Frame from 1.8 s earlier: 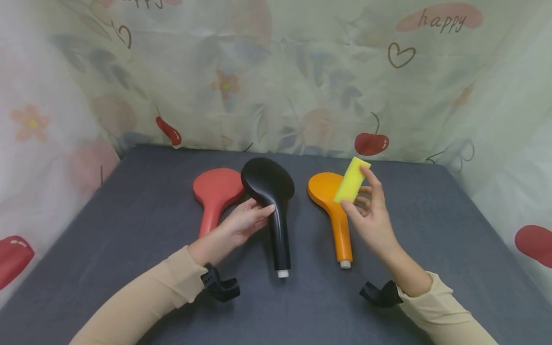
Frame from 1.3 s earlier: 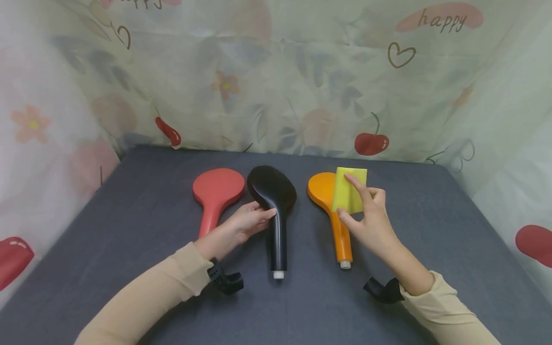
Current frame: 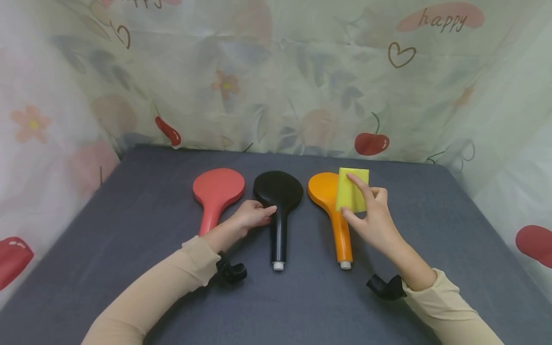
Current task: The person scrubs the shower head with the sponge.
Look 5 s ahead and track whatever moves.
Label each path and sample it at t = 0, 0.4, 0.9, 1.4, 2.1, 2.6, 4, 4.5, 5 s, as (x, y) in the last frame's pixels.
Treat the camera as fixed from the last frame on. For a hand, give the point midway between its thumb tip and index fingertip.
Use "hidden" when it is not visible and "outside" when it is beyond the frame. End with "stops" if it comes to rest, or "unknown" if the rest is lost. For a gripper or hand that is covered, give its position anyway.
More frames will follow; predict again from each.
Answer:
orange shower head: (333, 206) (333, 206) (333, 206) (333, 206) (338, 209) (331, 199) (300, 189) stops
yellow sponge: (352, 190) (360, 186) (378, 183) (386, 182) (385, 185) (383, 183) (329, 165) (340, 158) (326, 162)
left hand: (271, 208) (267, 213) (304, 211) (330, 223) (342, 230) (330, 223) (299, 224) unknown
right hand: (344, 191) (351, 187) (369, 181) (378, 181) (377, 183) (375, 182) (322, 177) (332, 169) (321, 174)

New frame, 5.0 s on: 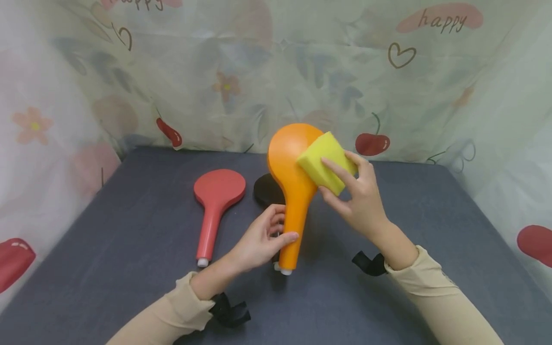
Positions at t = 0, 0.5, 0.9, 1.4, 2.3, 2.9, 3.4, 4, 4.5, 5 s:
orange shower head: (298, 187) (300, 187) (306, 188) (306, 188) (310, 195) (303, 192) (298, 196) (305, 188) (291, 179) (290, 182)
yellow sponge: (326, 163) (326, 159) (348, 141) (333, 145) (329, 143) (323, 158) (319, 172) (354, 151) (329, 171) (328, 165)
right hand: (322, 174) (323, 170) (341, 150) (328, 155) (321, 156) (317, 173) (317, 185) (354, 157) (328, 179) (327, 173)

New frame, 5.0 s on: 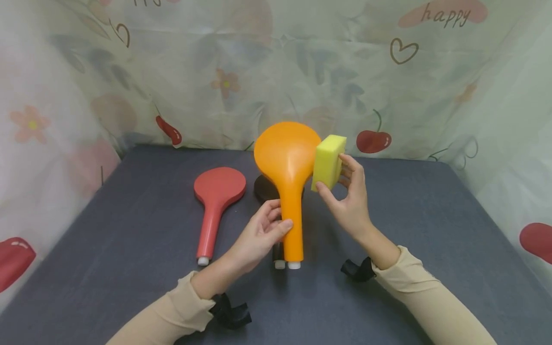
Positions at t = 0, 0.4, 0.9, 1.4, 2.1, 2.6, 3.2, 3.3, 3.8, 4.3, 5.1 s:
orange shower head: (290, 180) (288, 180) (292, 183) (301, 189) (310, 192) (313, 194) (316, 196) (317, 196) (316, 197) (313, 200) (300, 216)
yellow sponge: (329, 163) (321, 168) (332, 159) (346, 145) (355, 138) (359, 138) (351, 133) (354, 134) (331, 140) (317, 146) (295, 176)
left hand: (292, 211) (291, 210) (293, 213) (297, 218) stops
right hand: (327, 171) (318, 178) (332, 164) (350, 145) (359, 136) (362, 134) (351, 132) (353, 131) (327, 146) (311, 160) (293, 192)

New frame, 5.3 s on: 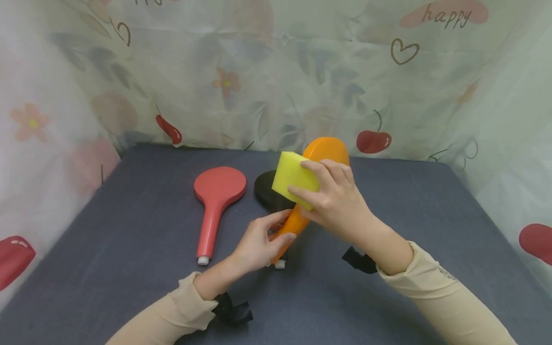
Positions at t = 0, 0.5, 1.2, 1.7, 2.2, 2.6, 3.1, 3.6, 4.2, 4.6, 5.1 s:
orange shower head: (299, 218) (314, 195) (303, 177) (299, 179) (297, 189) (298, 194) (302, 203) stops
yellow sponge: (295, 178) (334, 136) (357, 140) (355, 148) (341, 152) (323, 157) (313, 164) (311, 167) (320, 157) (312, 158) (312, 164)
left hand: (296, 221) (297, 222) (292, 209) (294, 211) (302, 225) (303, 232) (301, 225) (300, 223) (303, 228) stops
right hand: (296, 194) (328, 151) (359, 144) (355, 152) (342, 157) (325, 166) (312, 174) (308, 177) (315, 166) (310, 169) (309, 175)

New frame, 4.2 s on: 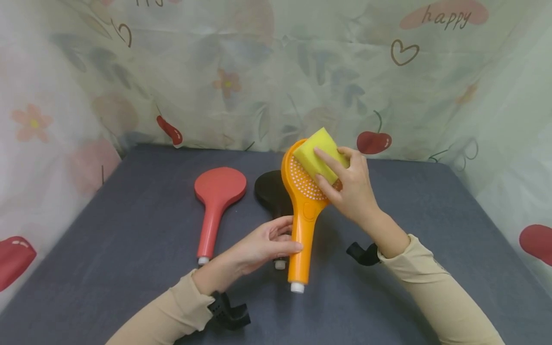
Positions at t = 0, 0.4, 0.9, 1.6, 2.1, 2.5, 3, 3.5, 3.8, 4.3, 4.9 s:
orange shower head: (307, 202) (306, 202) (304, 202) (307, 201) (307, 200) (303, 198) (302, 196) (301, 197) (297, 199) (287, 192) (287, 191)
yellow sponge: (320, 157) (313, 159) (312, 164) (325, 154) (323, 159) (323, 168) (334, 161) (330, 174) (319, 185) (317, 194) (315, 195)
left hand: (304, 228) (303, 228) (303, 229) (303, 228) (303, 228) (302, 225) (301, 223) (300, 225) (298, 214) (292, 208) (293, 205)
right hand: (315, 166) (311, 169) (310, 175) (320, 165) (322, 169) (319, 177) (331, 171) (327, 182) (318, 194) (316, 204) (314, 207)

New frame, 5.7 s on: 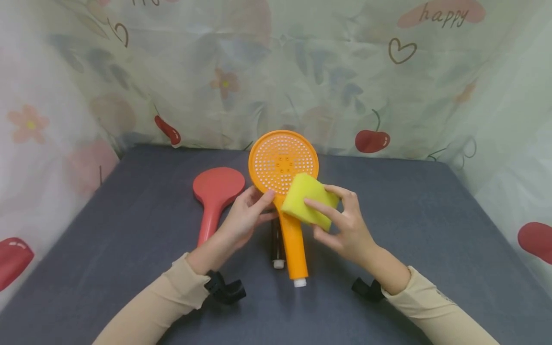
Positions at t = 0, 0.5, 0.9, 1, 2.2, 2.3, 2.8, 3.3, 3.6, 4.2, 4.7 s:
orange shower head: (284, 194) (278, 189) (277, 186) (277, 187) (274, 187) (273, 186) (274, 188) (271, 188) (271, 189) (274, 192) (265, 189)
yellow sponge: (309, 201) (299, 210) (293, 238) (292, 232) (296, 221) (296, 228) (299, 224) (294, 236) (295, 235) (297, 220) (289, 246)
left hand: (276, 187) (270, 183) (265, 176) (265, 178) (262, 180) (261, 178) (262, 181) (258, 179) (257, 179) (263, 183) (254, 177)
right hand: (309, 213) (300, 221) (296, 245) (294, 240) (300, 231) (299, 239) (304, 234) (299, 247) (300, 245) (301, 231) (295, 255)

